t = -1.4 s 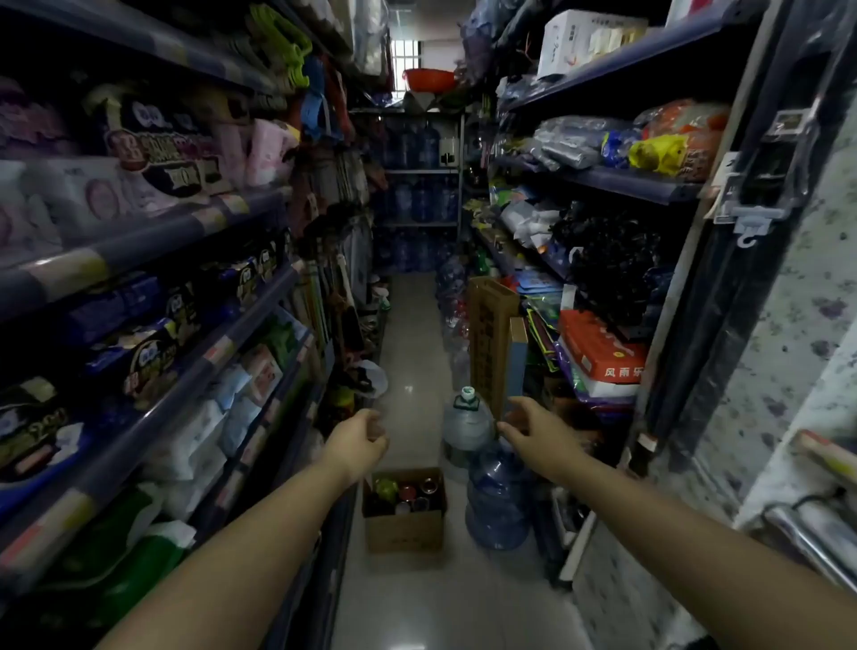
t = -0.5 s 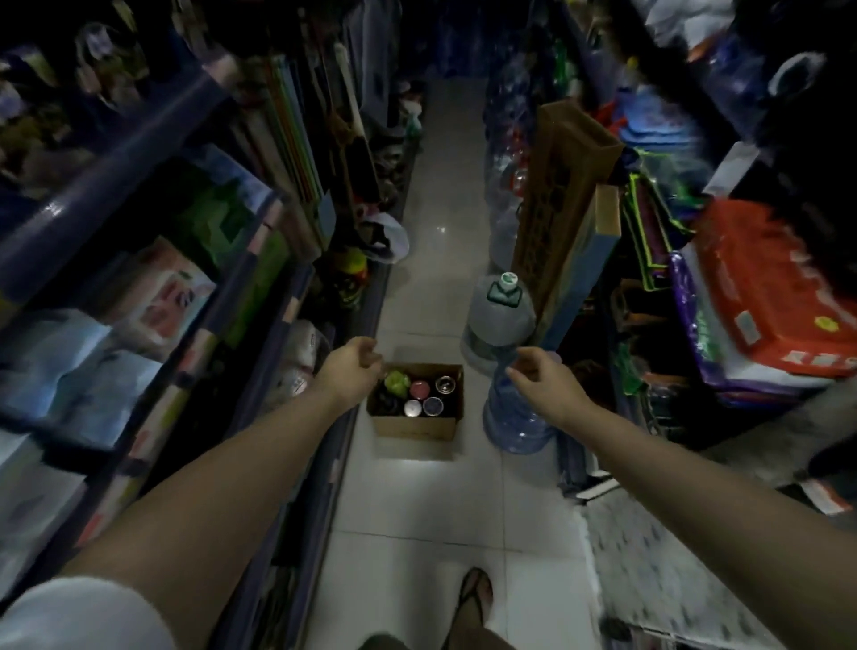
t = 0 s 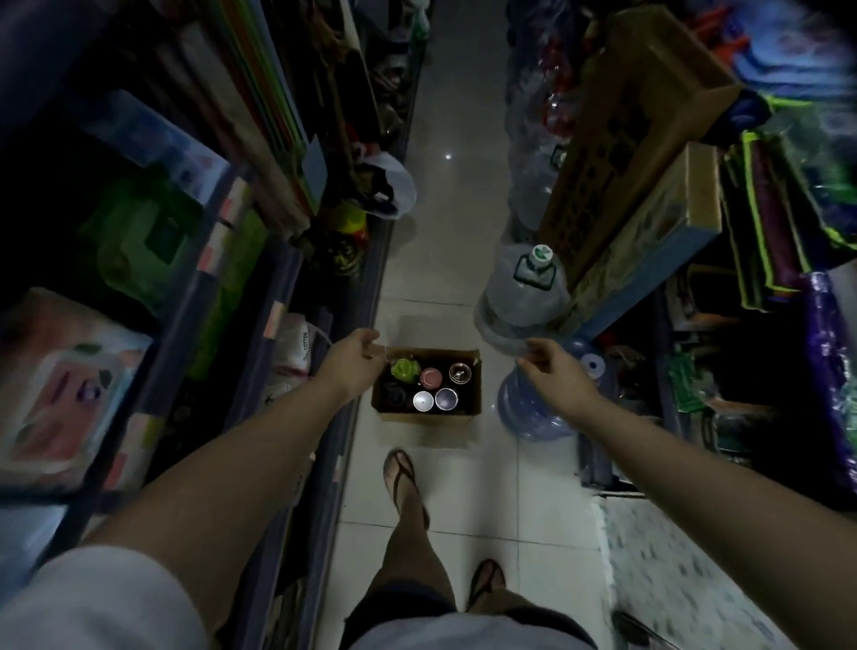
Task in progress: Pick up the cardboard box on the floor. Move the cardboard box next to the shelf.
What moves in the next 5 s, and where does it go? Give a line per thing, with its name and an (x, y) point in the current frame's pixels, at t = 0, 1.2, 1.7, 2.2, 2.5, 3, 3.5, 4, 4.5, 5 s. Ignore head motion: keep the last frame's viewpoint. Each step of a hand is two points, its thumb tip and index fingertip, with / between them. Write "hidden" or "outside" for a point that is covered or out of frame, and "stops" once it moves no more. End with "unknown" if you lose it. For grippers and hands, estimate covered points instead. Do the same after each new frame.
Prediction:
open cardboard box: (427, 389) (428, 392) (429, 391) (451, 378) (508, 400) outside outside outside hidden hidden
navy blue thermos: (446, 399) (444, 394) (446, 393) (475, 386) (529, 431) outside outside outside hidden hidden
gold thermos: (459, 374) (458, 372) (459, 375) (498, 369) (572, 422) outside outside hidden hidden hidden
lime green sport bottle: (404, 370) (404, 369) (407, 368) (435, 341) (503, 344) (728, 639) outside outside hidden hidden
red thermos with black band: (431, 378) (431, 376) (434, 375) (468, 358) (535, 386) outside outside outside hidden hidden
clear leaf-print bottle with black and orange lid: (394, 397) (397, 391) (398, 389) (413, 363) (462, 357) (648, 607) outside outside hidden hidden
clear glass cup with silver lid: (423, 401) (422, 397) (424, 396) (445, 379) (493, 400) outside outside outside hidden hidden
left hand: (382, 353)/(375, 336) (385, 371)/(370, 357) (378, 377)/(373, 353) (388, 341)/(389, 308) (447, 316)/(465, 278) (657, 525)/(732, 506) outside unknown
right hand: (517, 359)/(526, 341) (469, 377)/(471, 366) (473, 379)/(484, 368) (517, 376)/(539, 365) (602, 460)/(646, 446) outside outside unknown

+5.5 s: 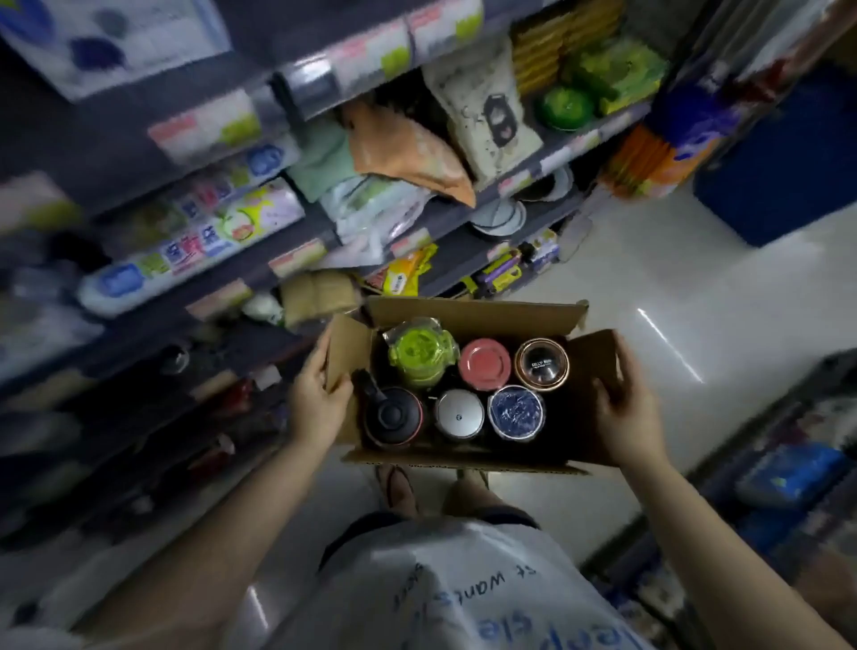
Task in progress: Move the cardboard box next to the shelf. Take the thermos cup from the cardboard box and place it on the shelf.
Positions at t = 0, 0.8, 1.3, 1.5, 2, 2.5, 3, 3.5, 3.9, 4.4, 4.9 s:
open cardboard box: (469, 386) outside outside outside (264, 619) (287, 591) stops
navy blue thermos: (516, 414) (227, 640) outside outside (261, 592) (291, 563) (293, 562) (293, 562) (295, 554) (294, 555) (213, 627)
gold thermos: (541, 365) (170, 602) outside outside (232, 591) (262, 565) (259, 563) (262, 562) (265, 554) (260, 554) (147, 608)
lime green sport bottle: (422, 354) outside outside outside outside (286, 623) stops
red thermos with black band: (485, 365) outside outside outside (254, 607) (285, 579) stops
clear leaf-print bottle with black and orange lid: (394, 415) outside outside outside (297, 648) (319, 613) stops
clear glass cup with silver lid: (458, 415) outside outside outside (276, 617) (306, 583) stops
left hand: (347, 382)/(333, 328) outside outside outside outside outside outside (291, 562)/(279, 583) (307, 532)/(281, 563) (308, 546)/(284, 564) (232, 607)/(196, 637)
right hand: (596, 382)/(617, 331) (185, 527)/(133, 498) outside (152, 626)/(105, 643) (235, 553)/(207, 558) (263, 529)/(240, 529) (254, 543)/(228, 541) (273, 570)/(244, 568) (281, 554)/(249, 557) (276, 556)/(246, 560) (166, 602)/(112, 611)

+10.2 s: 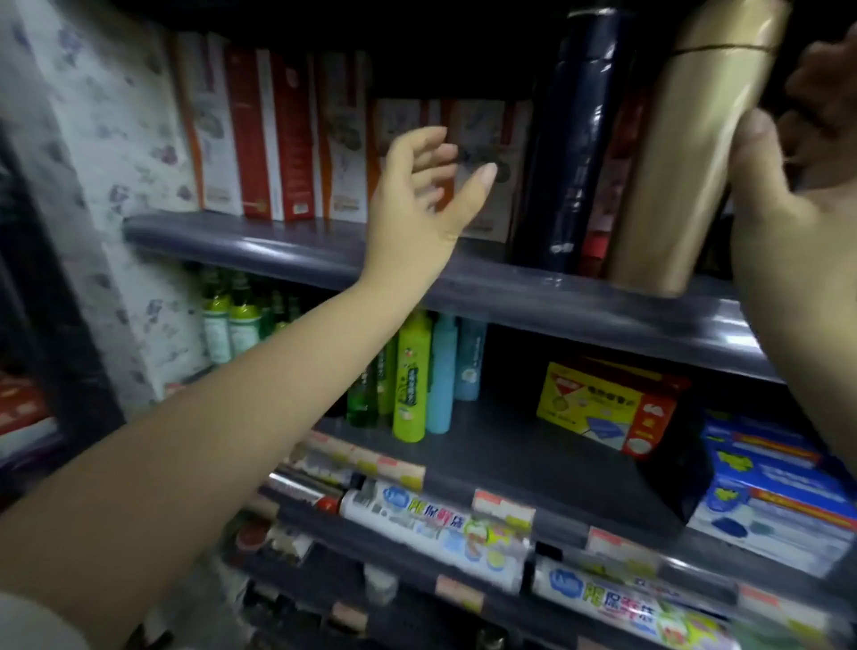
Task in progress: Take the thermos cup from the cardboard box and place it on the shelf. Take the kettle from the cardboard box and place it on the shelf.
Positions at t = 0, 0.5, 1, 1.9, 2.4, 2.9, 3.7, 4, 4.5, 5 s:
lime green sport bottle: hidden outside outside outside outside outside outside outside outside (227, 11)
red thermos with black band: hidden outside outside outside outside outside (90, 572) outside (198, 270) outside
left hand: (492, 174)/(448, 143) (38, 533)/(18, 526) outside outside outside outside outside outside outside outside
right hand: (735, 109)/(793, 79) (169, 491)/(181, 439) outside outside outside outside (157, 564)/(142, 456) (124, 451)/(155, 363) (348, 36)/(366, 80) outside

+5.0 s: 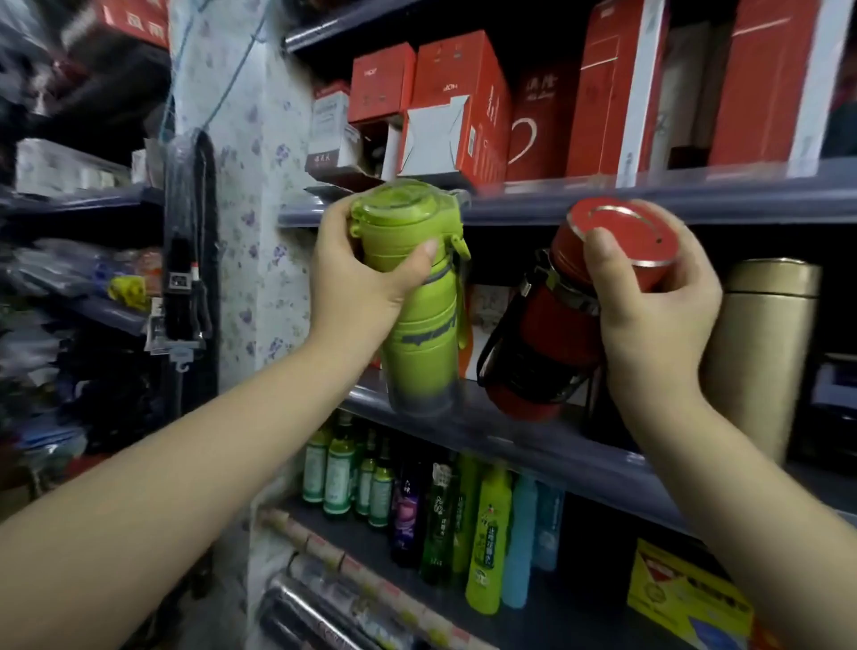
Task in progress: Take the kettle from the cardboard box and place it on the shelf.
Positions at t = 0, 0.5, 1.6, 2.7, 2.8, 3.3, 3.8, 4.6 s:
lime green sport bottle: (415, 298) (462, 309) (462, 313) (466, 320) (468, 322) (470, 323) (469, 314) (469, 314)
red thermos with black band: (569, 311) (567, 312) (538, 343) (534, 344) (532, 343) (535, 346) (531, 351) hidden
left hand: (435, 240)/(383, 203) (483, 266)/(435, 225) (481, 263)/(441, 244) (489, 256)/(454, 250) (498, 258)/(461, 251) (483, 296)/(459, 274) (447, 334)/(416, 313) outside
right hand: (600, 228)/(620, 210) (563, 254)/(603, 226) (529, 245)/(544, 262) (532, 252)/(554, 272) (527, 255)/(554, 267) (511, 302)/(550, 297) (513, 322)/(577, 294) outside

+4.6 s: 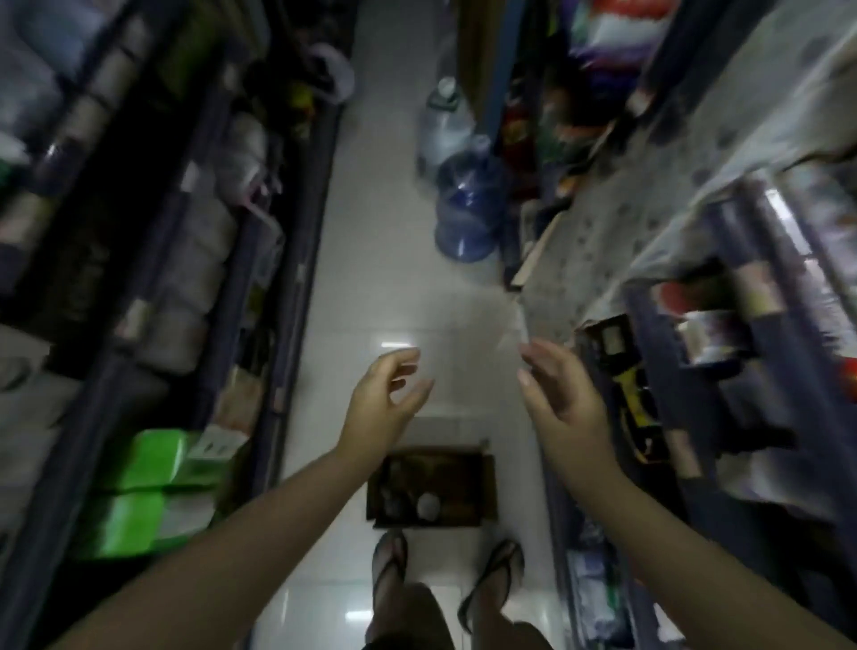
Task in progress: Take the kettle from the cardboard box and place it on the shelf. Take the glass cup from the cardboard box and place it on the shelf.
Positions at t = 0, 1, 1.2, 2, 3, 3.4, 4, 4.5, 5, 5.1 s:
clear leaf-print bottle with black and orange lid: (395, 503) (398, 490) (401, 494) (413, 463) hidden hidden hidden hidden hidden hidden
clear glass cup with silver lid: (428, 507) (423, 495) (424, 496) (459, 468) hidden hidden hidden hidden hidden hidden
left hand: (431, 383)/(422, 358) (406, 499)/(396, 477) (407, 507)/(399, 476) (418, 481)/(407, 449) unknown
right hand: (512, 372)/(521, 345) (420, 486)/(427, 470) (413, 502)/(424, 481) (456, 490)/(465, 454) unknown

